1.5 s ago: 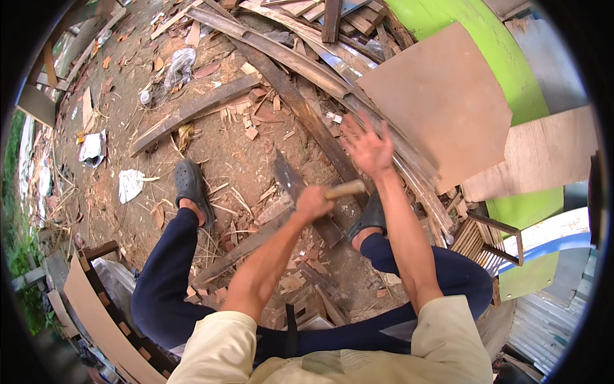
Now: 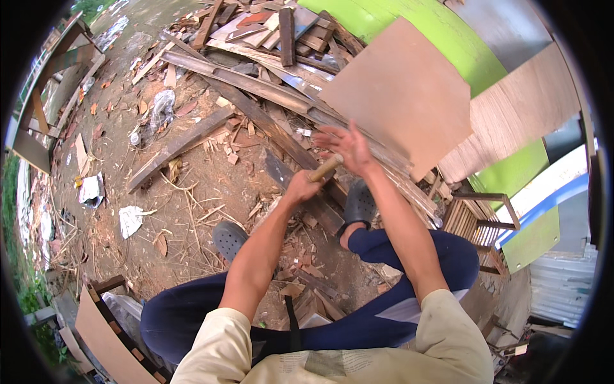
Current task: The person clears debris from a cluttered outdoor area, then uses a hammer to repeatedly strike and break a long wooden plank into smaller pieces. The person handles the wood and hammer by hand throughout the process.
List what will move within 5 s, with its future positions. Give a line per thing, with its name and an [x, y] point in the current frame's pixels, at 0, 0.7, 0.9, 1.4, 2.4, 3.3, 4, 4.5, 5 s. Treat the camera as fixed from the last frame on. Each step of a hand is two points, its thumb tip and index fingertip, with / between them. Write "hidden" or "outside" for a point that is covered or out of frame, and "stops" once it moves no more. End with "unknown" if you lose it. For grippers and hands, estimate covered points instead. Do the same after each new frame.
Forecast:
hammer with wooden handle: [320, 173] [313, 179] [304, 182] [298, 184] [289, 190] [286, 195] [297, 175] [310, 162] [315, 174]
left hand: [324, 180]/[320, 180] [317, 184]/[313, 185] [311, 182]/[308, 184] [309, 184]/[304, 184] [305, 190]/[303, 182] [300, 194]/[300, 190] [310, 178]/[295, 185] [319, 171]/[305, 182] [324, 177]/[314, 184]
right hand: [357, 116]/[325, 123] [359, 116]/[340, 105] [321, 123]/[302, 114] [325, 124]/[310, 110] [320, 119]/[308, 101] [310, 129]/[298, 109] [298, 225]/[314, 204] [307, 219]/[318, 203] [319, 221]/[327, 204]

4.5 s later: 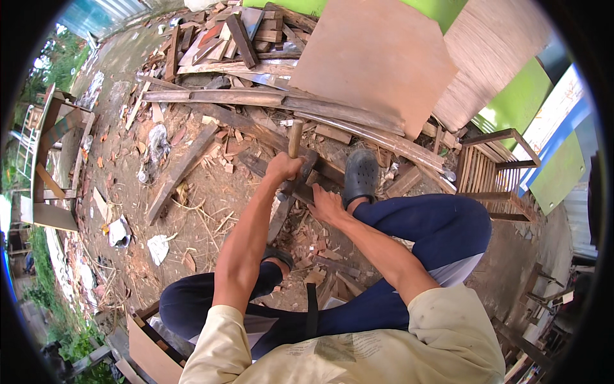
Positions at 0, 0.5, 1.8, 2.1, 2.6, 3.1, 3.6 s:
hammer with wooden handle: [293, 152] [300, 162] [305, 162] [297, 171] [288, 177] [279, 197] [231, 198]
left hand: [304, 158]/[295, 172] [308, 163]/[303, 172] [306, 172]/[300, 170] [300, 174]/[296, 172] [298, 182]/[294, 182] [277, 191]/[279, 193] [237, 185]/[242, 192]
right hand: [309, 206]/[316, 188] [321, 205]/[326, 186] [330, 91]/[306, 93] [326, 82]/[304, 80] [298, 105]/[280, 97] [222, 197]/[213, 179] [296, 170]/[287, 157]

